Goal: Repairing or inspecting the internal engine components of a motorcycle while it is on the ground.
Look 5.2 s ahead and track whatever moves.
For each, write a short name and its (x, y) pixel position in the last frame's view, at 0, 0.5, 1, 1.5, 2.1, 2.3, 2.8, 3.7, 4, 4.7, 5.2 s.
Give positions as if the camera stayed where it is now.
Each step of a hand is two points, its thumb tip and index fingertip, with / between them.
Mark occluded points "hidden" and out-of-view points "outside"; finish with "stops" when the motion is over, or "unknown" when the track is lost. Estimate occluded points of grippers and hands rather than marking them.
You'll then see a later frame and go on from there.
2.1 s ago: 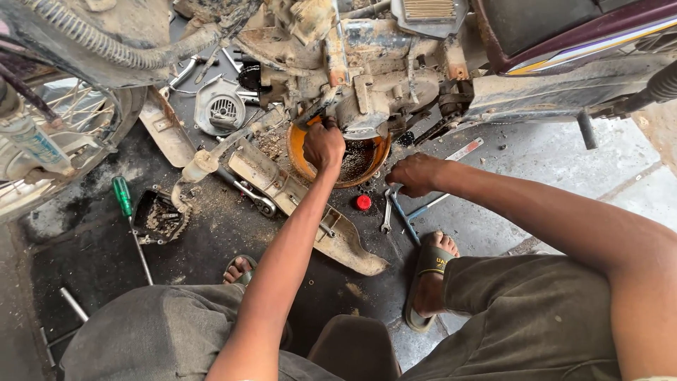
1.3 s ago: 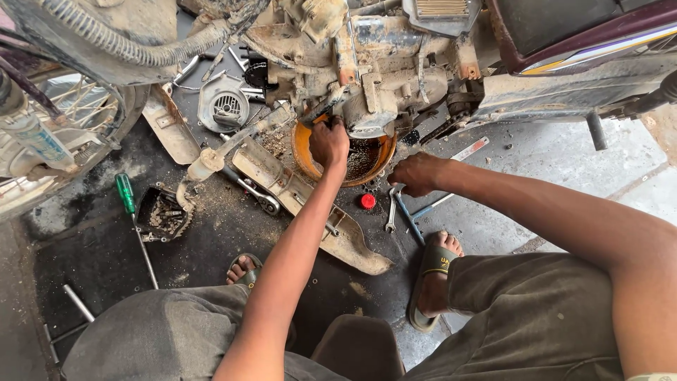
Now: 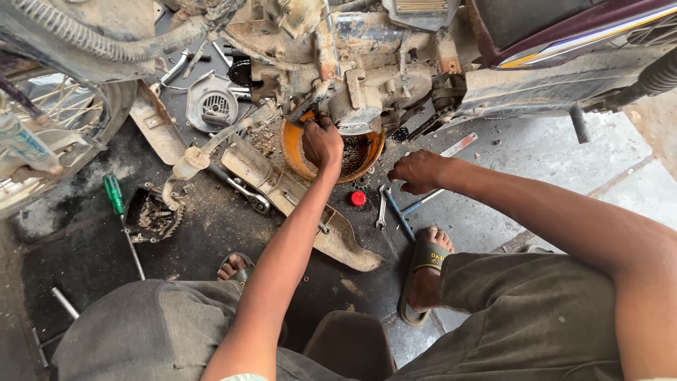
left hand: (323, 115)/(327, 130) (330, 113)/(330, 128) (333, 121)/(324, 134) (338, 120)/(321, 128) (330, 127)/(323, 111) (328, 125)/(323, 109) (332, 118)/(336, 142) (329, 119)/(327, 127) (329, 113)/(327, 131) (334, 119)/(323, 128) (337, 130)/(331, 144)
right hand: (401, 193)/(393, 182) (402, 191)/(390, 180) (388, 190)/(376, 180) (391, 193)/(383, 184) (395, 192)/(383, 183) (397, 194)/(386, 184) (394, 193)/(384, 184) (401, 193)/(390, 182) (398, 193)/(386, 183) (397, 194)/(385, 185) (376, 160)/(362, 153)

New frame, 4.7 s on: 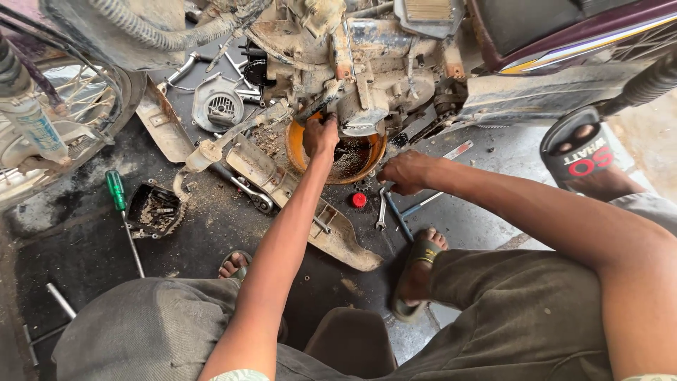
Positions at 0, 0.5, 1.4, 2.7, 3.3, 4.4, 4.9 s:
left hand: (332, 118)/(321, 127) (335, 128)/(329, 142) (239, 110)/(244, 112) (271, 85)/(268, 71) (274, 82)/(265, 65) (277, 82)/(267, 65) (279, 84)/(271, 66)
right hand: (392, 192)/(380, 183) (373, 158)/(360, 151) (323, 107)/(285, 87) (312, 95)/(277, 66) (314, 94)/(283, 64) (311, 93)/(276, 66) (312, 92)/(279, 68)

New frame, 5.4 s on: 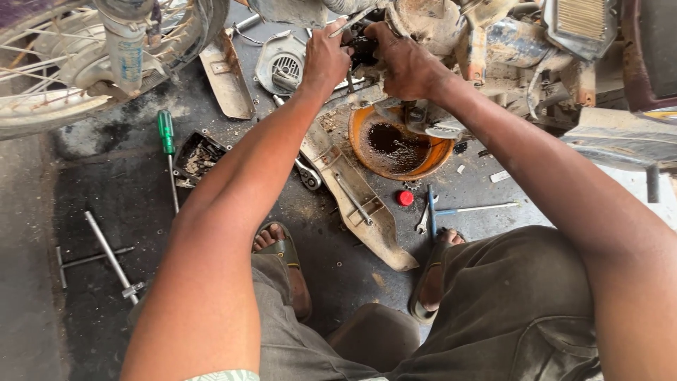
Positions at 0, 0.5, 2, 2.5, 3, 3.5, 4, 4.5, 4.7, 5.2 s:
left hand: (351, 49)/(343, 30) (347, 54)/(340, 30) (351, 54)/(347, 53) (350, 50)/(347, 46) (351, 54)/(350, 51) (343, 55)/(350, 42) (347, 53)/(345, 44) (347, 53)/(335, 41) (339, 62)/(338, 41) (339, 64)/(338, 41)
right hand: (396, 70)/(372, 36) (400, 68)/(373, 43) (395, 74)/(363, 38) (390, 72)/(366, 45) (384, 67)/(363, 54) (394, 74)/(369, 44) (388, 100)/(368, 59) (385, 99)/(364, 48) (382, 100)/(365, 50) (379, 106)/(367, 48)

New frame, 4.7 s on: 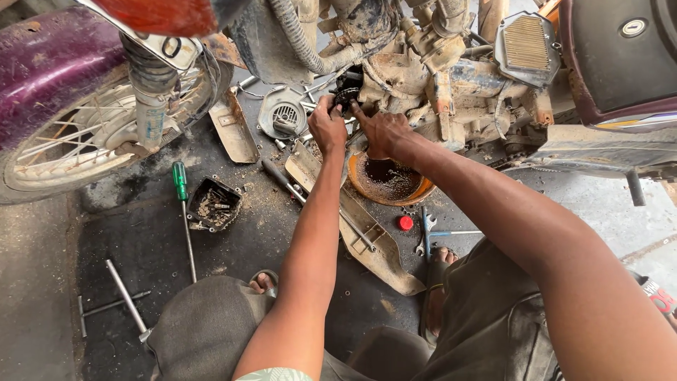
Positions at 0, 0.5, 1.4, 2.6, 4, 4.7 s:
left hand: (331, 114)/(329, 96) (332, 116)/(329, 97) (334, 109)/(330, 97) (338, 106)/(332, 96) (336, 97)/(329, 90) (336, 97)/(325, 82)

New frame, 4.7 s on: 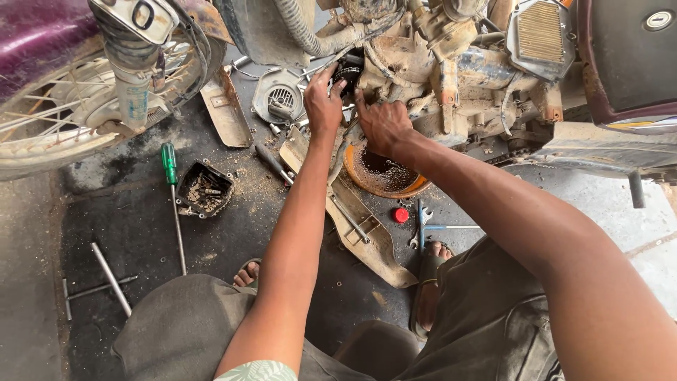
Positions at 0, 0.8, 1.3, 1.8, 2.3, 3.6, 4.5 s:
left hand: (345, 82)/(334, 65) (347, 85)/(339, 66) (346, 84)/(336, 67) (349, 84)/(338, 68) (348, 83)/(336, 70) (343, 79)/(335, 86) (340, 79)/(338, 89)

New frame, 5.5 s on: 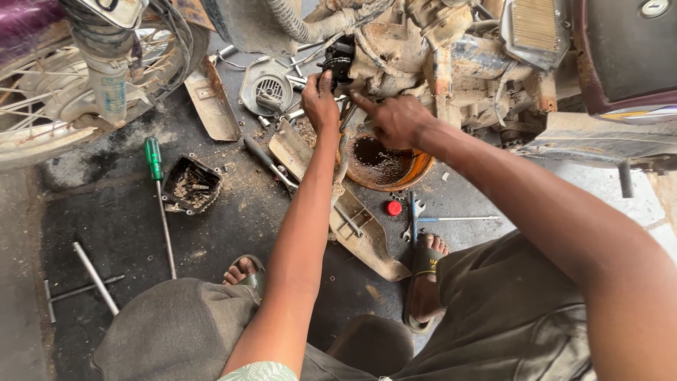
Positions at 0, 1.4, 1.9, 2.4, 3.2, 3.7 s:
small dark bolt: hidden hidden hidden (338, 235) (358, 151) hidden
left hand: (328, 70)/(324, 78) (310, 50)/(305, 49) unknown
right hand: (376, 124)/(354, 91) (448, 218)/(450, 213) (393, 218)/(392, 213) (344, 247)/(342, 246) (362, 150)/(359, 147) (319, 239)/(326, 235)

